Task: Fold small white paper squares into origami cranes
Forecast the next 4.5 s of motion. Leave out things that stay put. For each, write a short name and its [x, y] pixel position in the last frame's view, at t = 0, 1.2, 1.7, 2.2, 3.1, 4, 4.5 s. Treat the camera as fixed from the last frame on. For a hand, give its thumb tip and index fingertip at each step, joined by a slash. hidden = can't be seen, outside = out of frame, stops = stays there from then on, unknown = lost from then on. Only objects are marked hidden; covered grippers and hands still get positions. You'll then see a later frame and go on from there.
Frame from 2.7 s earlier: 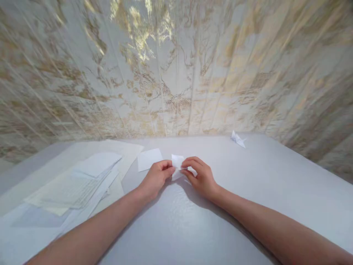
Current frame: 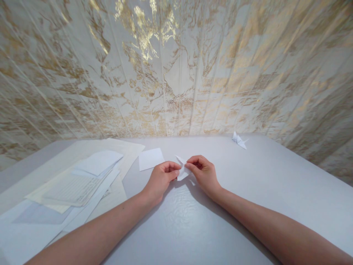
partly folded white origami paper: [183, 170] [179, 177] [178, 174] [181, 171] [171, 163] [176, 170] [177, 166]
left hand: [182, 173]/[181, 170] [174, 177]/[179, 169] [175, 172]/[177, 172] [177, 174]/[177, 176] [170, 168]/[173, 159] [174, 169]/[178, 167] [169, 166]/[174, 170]
right hand: [187, 163]/[188, 165] [182, 173]/[182, 173] [182, 174]/[183, 174] [182, 175]/[186, 171] [185, 175]/[182, 176] [182, 173]/[179, 175] [180, 173]/[182, 166]

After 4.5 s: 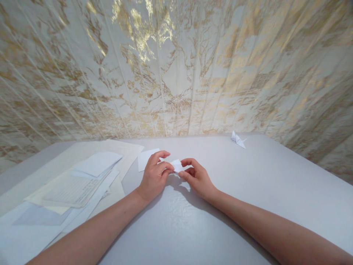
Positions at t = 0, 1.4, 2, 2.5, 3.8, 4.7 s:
left hand: [168, 166]/[173, 170] [173, 171]/[169, 170] [176, 167]/[176, 171] [176, 166]/[175, 171] [178, 171]/[174, 170] [179, 174]/[181, 170]
right hand: [179, 173]/[181, 166] [181, 172]/[179, 171] [181, 171]/[174, 169] [182, 171]/[177, 168] [183, 172]/[181, 172] [184, 167]/[185, 168]

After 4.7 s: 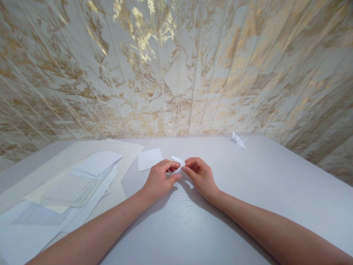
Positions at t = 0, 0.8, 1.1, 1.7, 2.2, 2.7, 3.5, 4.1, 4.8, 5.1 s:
partly folded white origami paper: [178, 166] [178, 174] [174, 168] [173, 177] [174, 178] stops
left hand: [179, 174]/[181, 170] [176, 174]/[177, 170] [168, 165]/[174, 160] [169, 168]/[175, 170] [177, 173]/[178, 174] [175, 173]/[178, 176] [175, 173]/[175, 173] [173, 171]/[176, 170] stops
right hand: [184, 167]/[186, 168] [184, 173]/[179, 175] [186, 172]/[182, 175] [185, 176]/[180, 181] stops

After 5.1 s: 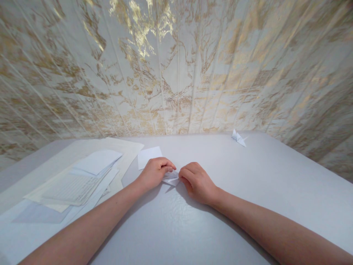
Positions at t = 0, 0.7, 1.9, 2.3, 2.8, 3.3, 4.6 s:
partly folded white origami paper: [172, 178] [175, 175] [176, 175] [176, 171] [177, 165] [176, 166] [178, 171]
left hand: [172, 169]/[176, 171] [175, 165]/[178, 170] [175, 173]/[176, 176] [172, 169]/[174, 172] [180, 173]/[177, 159] [179, 171]/[180, 167] [171, 169]/[175, 171]
right hand: [184, 176]/[180, 181] [184, 172]/[184, 176] [181, 173]/[181, 179] [184, 171]/[182, 177] [186, 170]/[183, 173] [180, 171]/[183, 174] [181, 176]/[182, 171]

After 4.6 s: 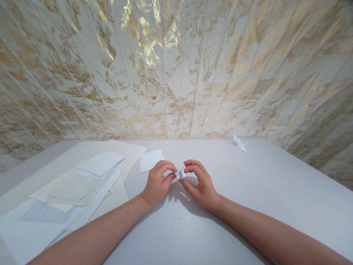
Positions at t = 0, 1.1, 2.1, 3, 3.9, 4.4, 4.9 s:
partly folded white origami paper: [180, 174] [181, 170] [182, 184] [181, 177] [182, 175] [183, 172] [180, 174]
left hand: [173, 172]/[177, 174] [180, 174]/[175, 174] [185, 185]/[177, 186] [184, 183]/[177, 182] [181, 172]/[178, 183] [178, 173]/[179, 175] [176, 171]/[179, 174]
right hand: [183, 180]/[184, 174] [183, 173]/[187, 169] [182, 176]/[187, 182] [182, 178]/[186, 180] [182, 176]/[186, 179] [183, 175]/[184, 175] [184, 175]/[184, 177]

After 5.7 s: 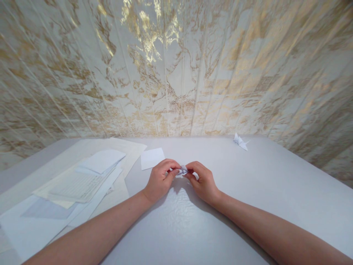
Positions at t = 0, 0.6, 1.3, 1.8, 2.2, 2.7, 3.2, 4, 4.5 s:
partly folded white origami paper: [183, 171] [183, 169] [181, 174] [182, 172] [185, 168] [183, 171] [183, 170] [182, 186] [181, 190]
left hand: [178, 169]/[181, 171] [179, 169]/[182, 172] [177, 173]/[178, 174] [179, 171]/[175, 176] [181, 172]/[181, 173] [182, 170]/[178, 176] [182, 173]/[176, 174] [173, 180]/[179, 184] [176, 188]/[180, 188]
right hand: [186, 173]/[182, 173] [186, 173]/[184, 173] [183, 175]/[186, 178] [183, 172]/[187, 176] [184, 168]/[190, 171] [183, 170]/[189, 174] [183, 169]/[187, 172] [189, 183]/[179, 185] [188, 188]/[179, 189]

